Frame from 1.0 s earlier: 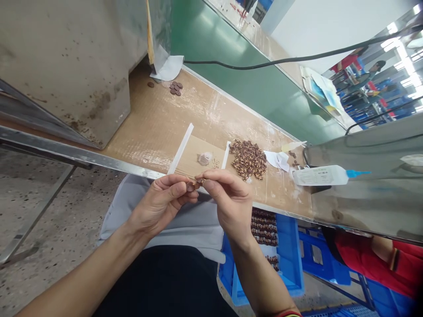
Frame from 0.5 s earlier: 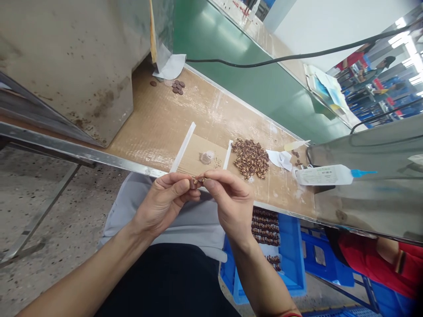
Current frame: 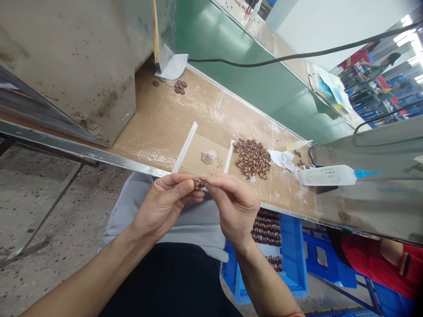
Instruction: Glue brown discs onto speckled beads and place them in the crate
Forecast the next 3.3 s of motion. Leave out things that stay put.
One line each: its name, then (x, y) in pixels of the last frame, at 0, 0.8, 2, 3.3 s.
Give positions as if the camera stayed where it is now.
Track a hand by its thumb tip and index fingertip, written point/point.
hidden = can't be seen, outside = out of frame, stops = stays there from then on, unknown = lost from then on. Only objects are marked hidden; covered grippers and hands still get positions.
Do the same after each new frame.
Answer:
speckled brown bead: (201, 183) (217, 188) (286, 232) (256, 247)
brown disc: (196, 185) (215, 189) (284, 233) hidden
left hand: (197, 182)/(195, 179) (215, 188)/(211, 184) (220, 190)/(219, 187) (218, 193)/(216, 188)
right hand: (209, 185)/(207, 182) (224, 194)/(223, 189) (286, 231)/(282, 228) (255, 241)/(257, 245)

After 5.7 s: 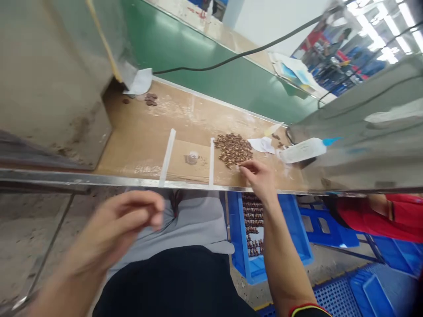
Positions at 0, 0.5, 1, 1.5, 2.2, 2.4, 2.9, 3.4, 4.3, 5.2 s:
speckled brown bead: hidden (233, 168) (198, 190) (209, 186) (206, 158) (193, 155) (189, 156) (190, 156) (194, 155) (183, 181)
brown disc: hidden hidden (195, 190) (198, 200) hidden hidden hidden hidden hidden (177, 186)
right hand: (240, 167)/(238, 166) (240, 168)/(235, 166) (203, 194)/(203, 191) (213, 186)/(212, 182) (212, 158)/(207, 156) (199, 152)/(193, 155) (196, 153)/(188, 157) (198, 153)/(189, 157) (202, 153)/(192, 155) (189, 181)/(188, 178)

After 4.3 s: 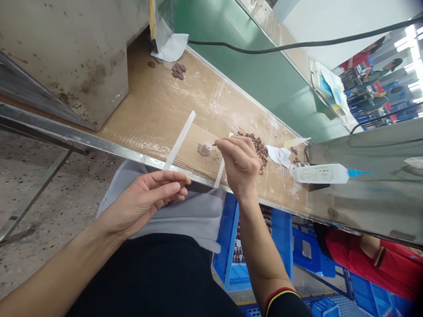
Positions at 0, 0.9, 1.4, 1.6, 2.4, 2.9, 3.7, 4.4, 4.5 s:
speckled brown bead: (214, 145) (199, 173) (196, 173) (196, 175) (197, 178) (213, 180) (261, 183) (269, 218) (267, 227)
brown disc: hidden (189, 176) (189, 176) (189, 176) (194, 180) (210, 181) (260, 184) (267, 218) (265, 228)
left hand: (183, 184)/(186, 180) (190, 178)/(186, 172) (190, 175)/(187, 172) (190, 176)/(187, 172) (196, 180)/(190, 177) (210, 181)/(207, 176) (207, 182)/(203, 176) (256, 233)/(256, 234) (259, 239)/(261, 243)
right hand: (224, 146)/(212, 145) (206, 175)/(207, 171) (204, 176)/(202, 173) (206, 177)/(202, 173) (205, 183)/(202, 179) (221, 186)/(219, 181) (265, 189)/(260, 184) (268, 219)/(275, 219) (266, 228)/(277, 230)

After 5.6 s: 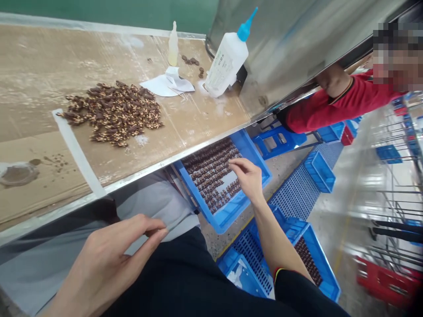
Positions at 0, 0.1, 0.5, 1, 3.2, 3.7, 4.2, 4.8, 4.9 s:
speckled brown bead: (230, 166) (229, 174) (226, 178) (226, 180) hidden hidden hidden hidden hidden
speckled brown bead: hidden hidden hidden hidden hidden (127, 144) (123, 150) outside outside
left hand: (164, 234)/(163, 232) (160, 237)/(160, 232) (154, 237)/(153, 231) (151, 236)/(151, 233) unknown
right hand: (229, 168)/(223, 168) (231, 172)/(228, 173) (222, 178)/(224, 177) (222, 181)/(224, 179) (126, 142)/(125, 143) (134, 145)/(126, 145) (128, 153)/(125, 148) (2, 182)/outside outside

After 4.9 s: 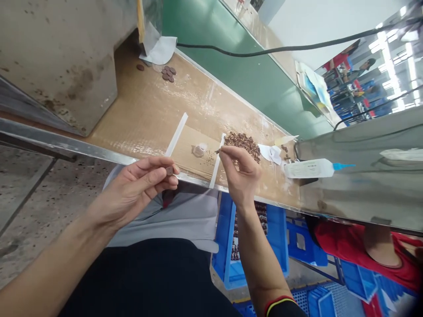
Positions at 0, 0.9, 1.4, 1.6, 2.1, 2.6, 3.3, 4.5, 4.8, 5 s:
speckled brown bead: (217, 151) (201, 147) (203, 146) (205, 142) (203, 142) (225, 141) (190, 178) (187, 181) (189, 183) (192, 182)
brown disc: (169, 171) (160, 183) (160, 182) (160, 183) (160, 184) (164, 180) (180, 183) (182, 184) (186, 184) (190, 184)
left hand: (169, 171)/(171, 164) (160, 183)/(165, 178) (160, 183)/(164, 177) (161, 183)/(164, 179) (160, 183)/(163, 180) (161, 180)/(167, 174) (177, 185)/(177, 178) (183, 184)/(179, 179) (187, 183)/(182, 179) (190, 183)/(184, 180)
right hand: (225, 154)/(220, 150) (209, 146)/(201, 147) (211, 145)/(204, 146) (214, 142)/(207, 141) (210, 141)/(203, 140) (229, 148)/(228, 142) (195, 178)/(195, 173) (193, 183)/(191, 181) (195, 185)/(194, 182) (200, 185)/(199, 183)

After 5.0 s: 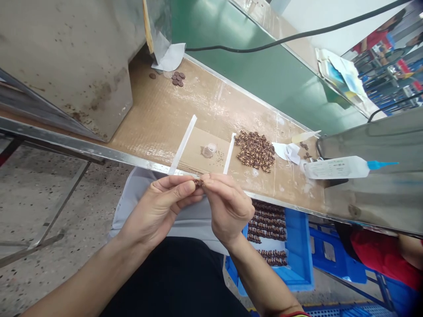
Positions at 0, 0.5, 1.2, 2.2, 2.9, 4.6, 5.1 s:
speckled brown bead: (200, 182) (258, 176) (261, 176) (270, 239) (267, 241) hidden hidden
brown disc: (197, 184) (257, 177) (260, 176) hidden hidden hidden hidden
left hand: (197, 184)/(192, 180) (216, 186)/(214, 181) (219, 190)/(213, 184) (218, 202)/(213, 192) (219, 203)/(212, 192) (44, 31)/(31, 17) (11, 6)/(3, 3)
right hand: (207, 186)/(205, 184) (263, 181)/(260, 176) (267, 181)/(262, 176) (267, 236)/(269, 238) (264, 236)/(266, 237) unknown

